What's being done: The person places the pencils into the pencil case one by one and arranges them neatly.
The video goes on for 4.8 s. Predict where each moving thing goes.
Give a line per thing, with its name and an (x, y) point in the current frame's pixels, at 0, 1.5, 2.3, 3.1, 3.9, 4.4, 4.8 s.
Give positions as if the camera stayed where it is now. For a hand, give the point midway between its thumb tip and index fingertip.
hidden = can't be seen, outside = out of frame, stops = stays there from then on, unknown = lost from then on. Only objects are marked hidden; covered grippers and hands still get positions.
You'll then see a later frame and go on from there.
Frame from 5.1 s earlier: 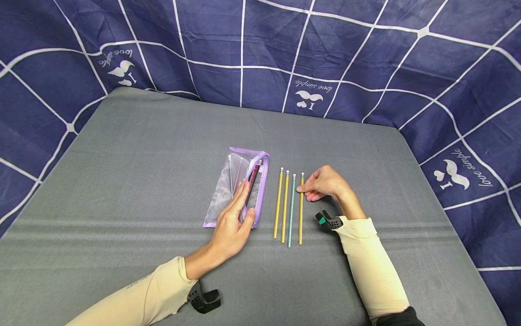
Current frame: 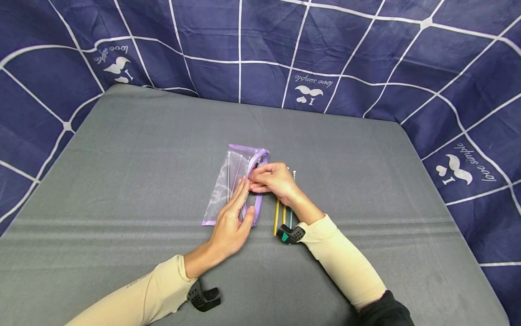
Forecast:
teal pencil: (292, 211) (292, 211) (292, 211) (292, 208) (299, 205) (300, 199) (297, 192)
right hand: (246, 177) (282, 170) (290, 184) (289, 191) (295, 188) (298, 181) (298, 174)

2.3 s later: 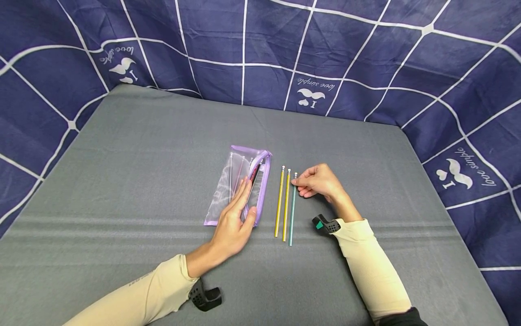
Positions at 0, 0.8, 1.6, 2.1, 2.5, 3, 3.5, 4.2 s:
teal pencil: (293, 209) (294, 209) (301, 206) (302, 201) (299, 193) (294, 188) (281, 184) (271, 180)
right hand: (292, 185) (291, 193) (296, 190) (299, 183) (300, 175) (298, 170) (290, 169) (279, 169)

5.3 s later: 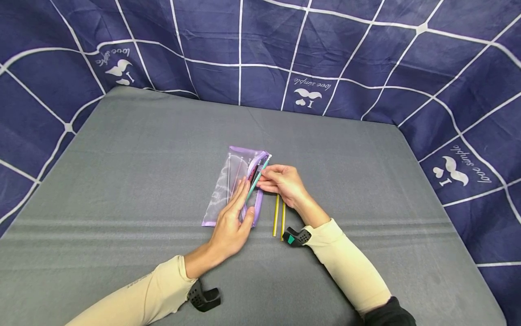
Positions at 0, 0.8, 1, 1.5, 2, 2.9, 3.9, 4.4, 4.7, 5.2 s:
right hand: (258, 172) (257, 174) (256, 173) (248, 178) (262, 169) (285, 169) (282, 192) (283, 193) (284, 194) (287, 190)

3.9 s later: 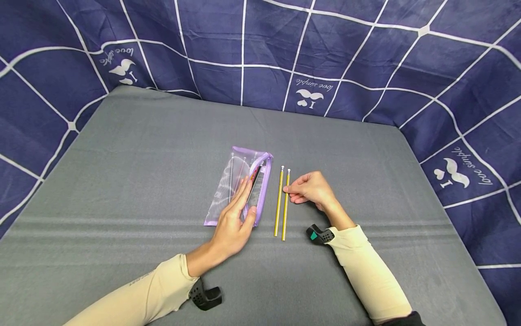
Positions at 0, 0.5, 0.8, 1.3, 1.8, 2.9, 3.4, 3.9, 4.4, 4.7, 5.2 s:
yellow pencil: (286, 205) (287, 205) (289, 206) (292, 203) (291, 195) (263, 181) (258, 182) hidden hidden hidden hidden
right hand: (284, 192) (284, 193) (286, 194) (288, 190) (292, 182) (265, 177) (259, 178) (251, 177) (255, 179) (274, 174) (283, 174)

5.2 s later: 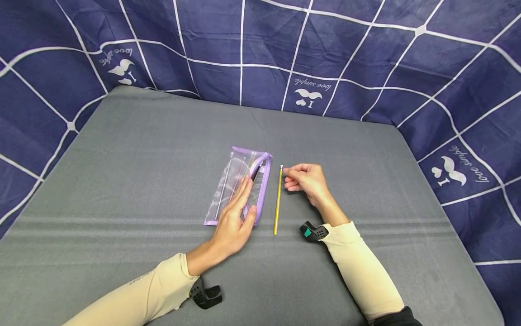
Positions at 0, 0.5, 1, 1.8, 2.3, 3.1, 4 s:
yellow pencil: (278, 200) (278, 200) (279, 200) (281, 201) (283, 199) (280, 188) (262, 181)
right hand: (282, 173) (279, 182) (276, 187) (278, 188) (280, 186) (282, 176) (263, 177)

